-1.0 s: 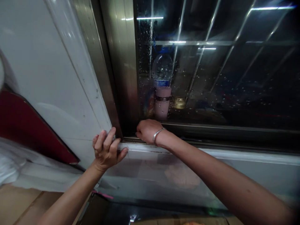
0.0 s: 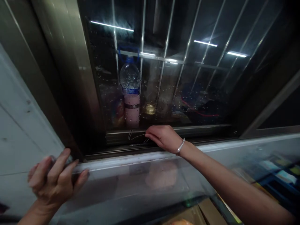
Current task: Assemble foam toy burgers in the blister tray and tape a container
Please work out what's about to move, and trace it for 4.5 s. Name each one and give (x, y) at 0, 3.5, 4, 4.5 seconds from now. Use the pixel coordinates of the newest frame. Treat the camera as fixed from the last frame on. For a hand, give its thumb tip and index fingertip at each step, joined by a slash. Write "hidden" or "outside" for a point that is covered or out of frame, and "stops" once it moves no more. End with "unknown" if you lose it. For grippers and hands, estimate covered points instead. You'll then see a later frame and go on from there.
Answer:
thin bent wire: (137, 136) (115, 146) (115, 146) hidden
right hand: (146, 135)/(147, 137) (163, 144)/(165, 146) (178, 132)/(175, 132) (182, 121)/(184, 121)

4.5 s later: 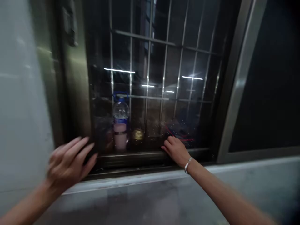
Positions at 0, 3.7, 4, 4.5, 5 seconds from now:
sliding glass window pane: (152, 72) (195, 117) (196, 116) (195, 114) (196, 111)
left hand: (95, 144)/(96, 128) (175, 107)/(170, 104) (160, 162)/(160, 162) (162, 164)/(161, 168) (166, 163)/(162, 167)
right hand: (162, 146)/(165, 146) (188, 152)/(196, 139) (188, 152)/(196, 138) (189, 152)/(196, 138) (191, 153)/(192, 144)

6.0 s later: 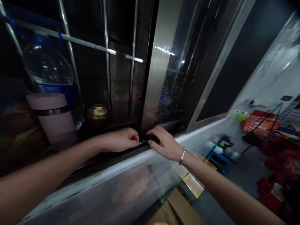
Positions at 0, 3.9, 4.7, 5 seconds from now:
small dark cutting blade: (143, 142) outside outside outside
left hand: (139, 145)/(137, 147) outside outside outside
right hand: (150, 142)/(146, 136) outside outside outside

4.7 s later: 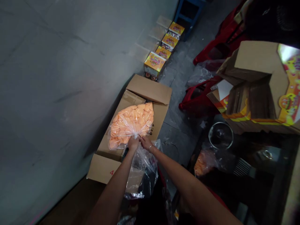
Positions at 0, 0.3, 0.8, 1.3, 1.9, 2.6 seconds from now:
small dark cutting blade: (140, 137) (141, 142) (139, 140) (142, 139) (154, 117) (132, 158)
clear bag of orange foam pieces: (132, 126) (133, 126) (133, 124) (134, 125) (135, 132) (130, 150)
left hand: (138, 137)/(138, 138) (138, 140)/(139, 141) (137, 141)/(138, 140) (140, 142)/(140, 143) (145, 158)/(145, 159) (136, 171)/(141, 160)
right hand: (141, 138)/(139, 142) (138, 142)/(140, 146) (139, 141)/(137, 146) (141, 140)/(140, 145) (145, 121)/(146, 124) (133, 166)/(128, 146)

